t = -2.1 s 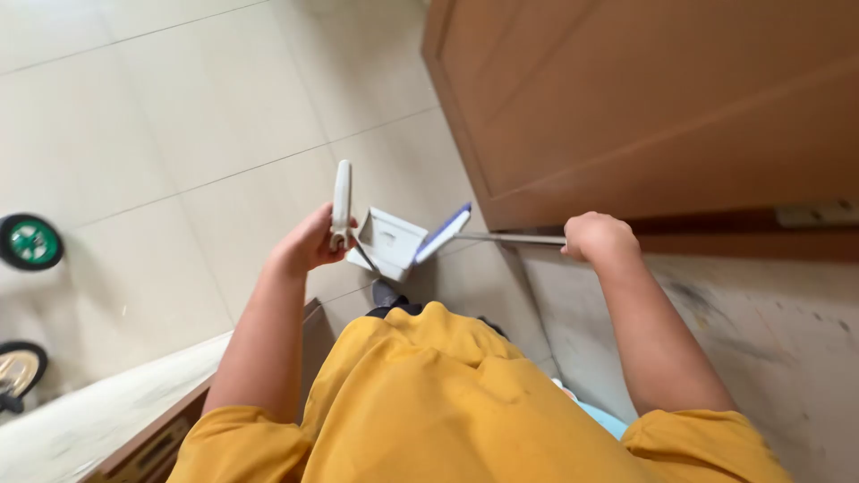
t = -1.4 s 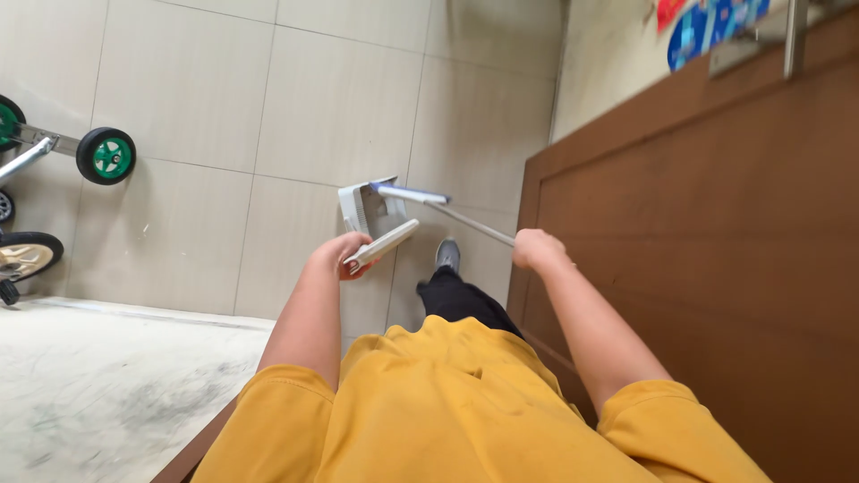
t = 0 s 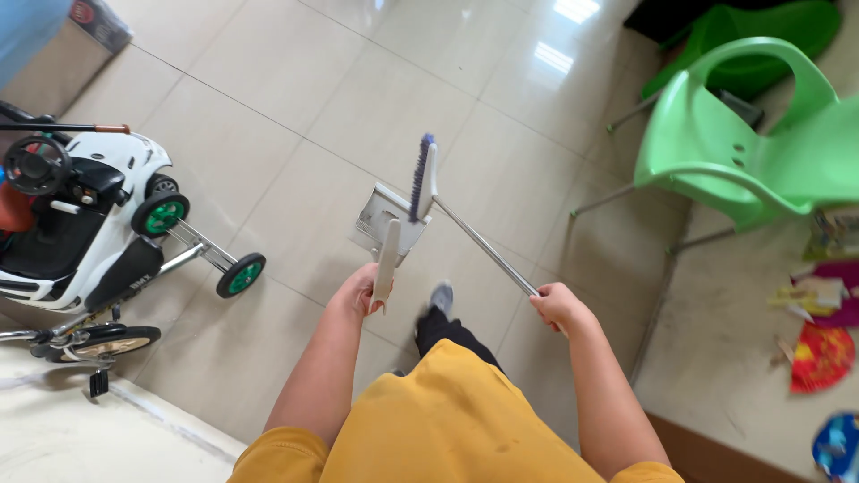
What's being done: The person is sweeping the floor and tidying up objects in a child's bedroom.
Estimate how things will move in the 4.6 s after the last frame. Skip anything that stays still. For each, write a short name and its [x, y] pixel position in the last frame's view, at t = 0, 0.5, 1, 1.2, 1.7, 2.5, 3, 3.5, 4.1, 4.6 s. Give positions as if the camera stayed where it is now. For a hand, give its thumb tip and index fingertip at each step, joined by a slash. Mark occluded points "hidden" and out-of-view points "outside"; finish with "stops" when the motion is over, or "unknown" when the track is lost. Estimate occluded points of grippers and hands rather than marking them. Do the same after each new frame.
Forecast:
white long-handled dustpan: [387, 233] [344, 107] [289, 14] outside outside outside outside outside outside outside
broom with purple bristles: [476, 239] [410, 97] [338, 2] outside outside outside outside outside outside outside
left hand: [391, 275]/[389, 277] [348, 127]/[344, 133] [290, 25]/[289, 33] outside outside outside outside outside outside outside
right hand: [530, 300]/[535, 309] [470, 140]/[468, 150] [364, 23]/[369, 31] outside outside outside outside outside outside outside

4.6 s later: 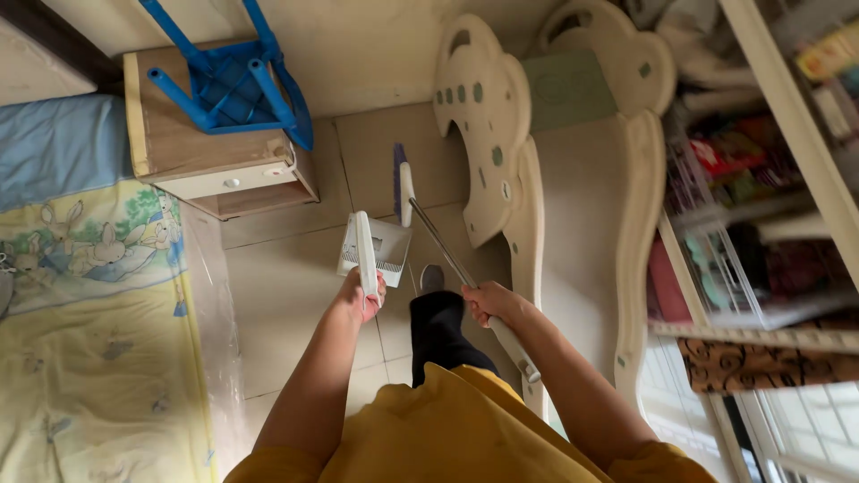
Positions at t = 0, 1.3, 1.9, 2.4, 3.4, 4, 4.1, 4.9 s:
white long-handled dustpan: [373, 252] [352, 182] [340, 196] [351, 211] [326, 231] [341, 213] [351, 200] [373, 185]
broom with purple bristles: [444, 250] [395, 87] [395, 142] [415, 118] [380, 161] [424, 117] [429, 95] [473, 160]
left hand: [375, 269]/[375, 273] [347, 228]/[345, 233] [350, 243]/[348, 246] [344, 257]/[342, 261] [330, 276]/[327, 281] [346, 252]/[340, 257] [352, 241]/[345, 247] [371, 232]/[365, 236]
right hand: [460, 287]/[472, 301] [420, 93]/[423, 97] [429, 145]/[428, 147] [436, 140]/[434, 140] [402, 177]/[404, 179] [449, 125]/[453, 130] [453, 109]/[454, 110] [498, 183]/[496, 176]

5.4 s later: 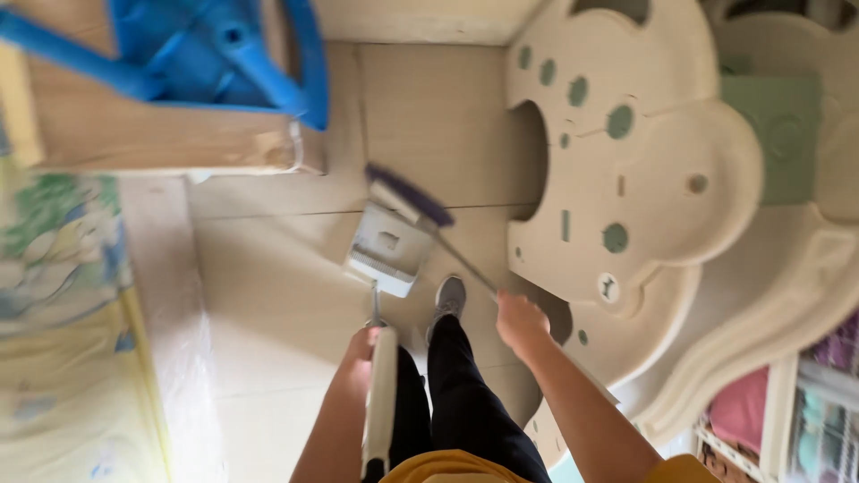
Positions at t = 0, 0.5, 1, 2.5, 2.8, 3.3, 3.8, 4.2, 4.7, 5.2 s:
white long-handled dustpan: [383, 264] [296, 317] [256, 345] [250, 347] [250, 342] [247, 349] [228, 406] [212, 445] [156, 469] [275, 357]
broom with purple bristles: [470, 267] [394, 250] [323, 310] [288, 315] [310, 286] [300, 300] [224, 265] [248, 373] [262, 260] [403, 287]
left hand: [385, 330]/[379, 340] [306, 402]/[306, 415] [277, 387]/[283, 388] [280, 374]/[291, 372] [272, 371]/[284, 369] [261, 397]/[268, 400] [252, 477]/outside outside outside [289, 404]/[286, 422]
right hand: [509, 312]/[502, 302] [440, 271]/[436, 260] [374, 312]/[362, 301] [320, 318]/[325, 315] [350, 277]/[344, 270] [327, 304]/[334, 299] [266, 271]/[274, 267] [284, 368]/[284, 360] [299, 268]/[302, 262] [454, 298]/[441, 283]

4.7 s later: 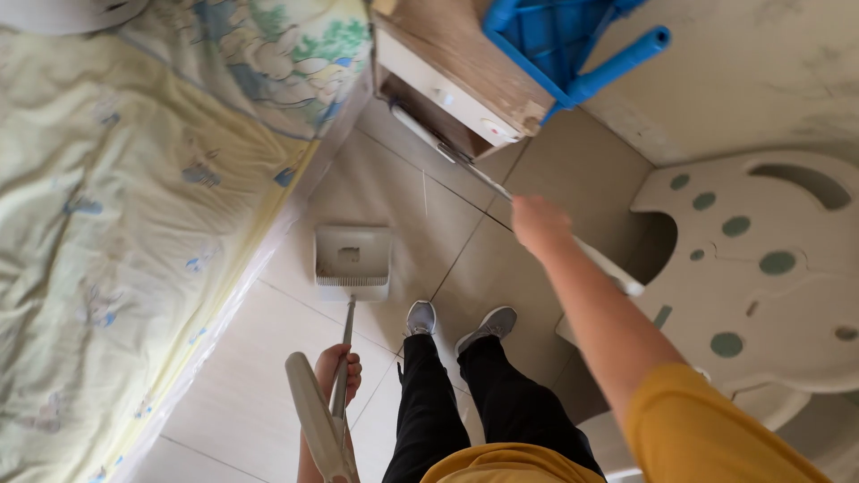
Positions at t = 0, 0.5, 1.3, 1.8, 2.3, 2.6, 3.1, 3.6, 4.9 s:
white long-handled dustpan: [352, 279] [428, 264] [512, 230] [528, 229] [579, 233] [576, 239] [539, 283] [463, 283] [418, 282]
broom with purple bristles: [493, 185] [557, 277] [640, 169] [680, 260] [709, 210] [654, 296] [653, 333] [524, 364] [576, 331]
left hand: [340, 345]/[348, 359] [413, 309]/[411, 320] [487, 278]/[485, 282] [509, 279]/[507, 283] [541, 271]/[542, 275] [535, 278]/[536, 283] [488, 300]/[487, 307] [430, 303]/[427, 312] [350, 312]/[342, 321]
right hand: [523, 209]/[516, 207] [602, 309]/[588, 293] [644, 204]/[637, 207] [717, 281]/[693, 272] [714, 249]/[708, 248] [670, 340]/[658, 330] [651, 369]/[648, 368] [537, 415]/[530, 392] [573, 370]/[574, 368]

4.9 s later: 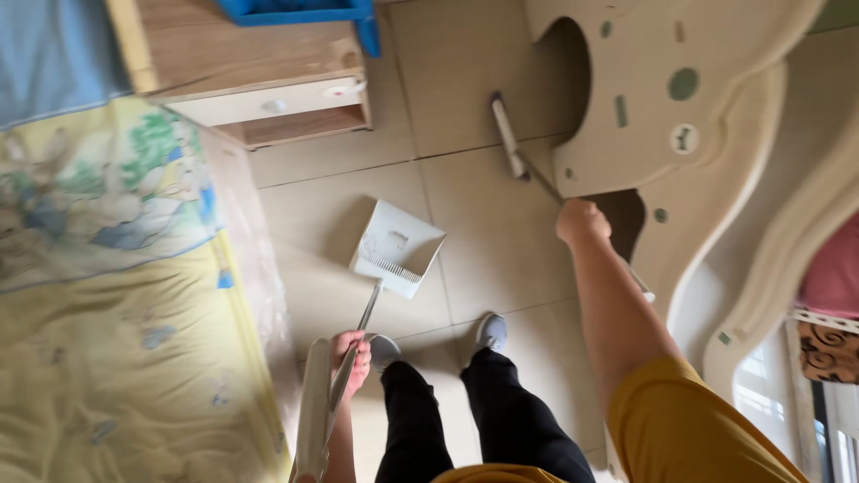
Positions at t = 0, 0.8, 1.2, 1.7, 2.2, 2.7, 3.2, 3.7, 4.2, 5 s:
white long-handled dustpan: [392, 262] [320, 283] [331, 287] [323, 305] [320, 310] [321, 310] [320, 314] [294, 326] [281, 336] [267, 373]
broom with purple bristles: [548, 186] [480, 218] [411, 307] [459, 227] [444, 300] [424, 282] [455, 258] [312, 219] [355, 288] [311, 336]
left hand: [360, 330]/[359, 343] [305, 336]/[308, 346] [323, 341]/[319, 350] [306, 370]/[304, 380] [299, 369]/[308, 365] [310, 364]/[309, 372] [299, 381]/[303, 386] [284, 399]/[283, 405] [275, 405]/[280, 415] [295, 421]/[229, 442]
right hand: [570, 219]/[573, 216] [518, 253]/[518, 251] [446, 327]/[446, 323] [487, 261]/[493, 256] [485, 317]/[479, 310] [455, 313]/[457, 310] [495, 278]/[492, 276] [353, 246]/[352, 241] [405, 284]/[403, 282] [358, 355]/[353, 341]

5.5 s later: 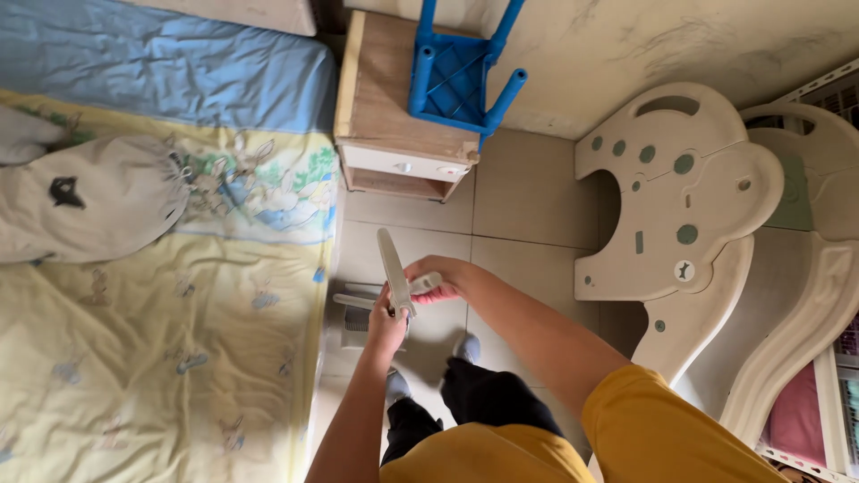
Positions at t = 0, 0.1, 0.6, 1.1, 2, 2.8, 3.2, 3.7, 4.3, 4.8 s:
white long-handled dustpan: [370, 319] [384, 295] [432, 215] [416, 197] [385, 190] [360, 210] [367, 210] [372, 219] [370, 235] [362, 235]
broom with purple bristles: [405, 291] [423, 248] [478, 94] [467, 97] [412, 90] [338, 91] [328, 152] [296, 187] [296, 187] [265, 184]
left hand: [404, 305]/[399, 279] [407, 287]/[403, 265] [436, 199]/[425, 192] [431, 222]/[438, 203] [412, 212]/[387, 189] [351, 210]/[332, 200] [359, 220]/[335, 214] [347, 234]/[323, 231] [328, 301]/[307, 313] [279, 283]/[265, 272]
right hand: [407, 285]/[395, 286] [403, 263]/[400, 269] [443, 181]/[438, 175] [418, 204]/[413, 202] [404, 199]/[401, 197] [333, 167]/[336, 158] [334, 225]/[325, 208] [331, 223]/[318, 205] [386, 231]/[378, 224] [365, 228]/[359, 218]

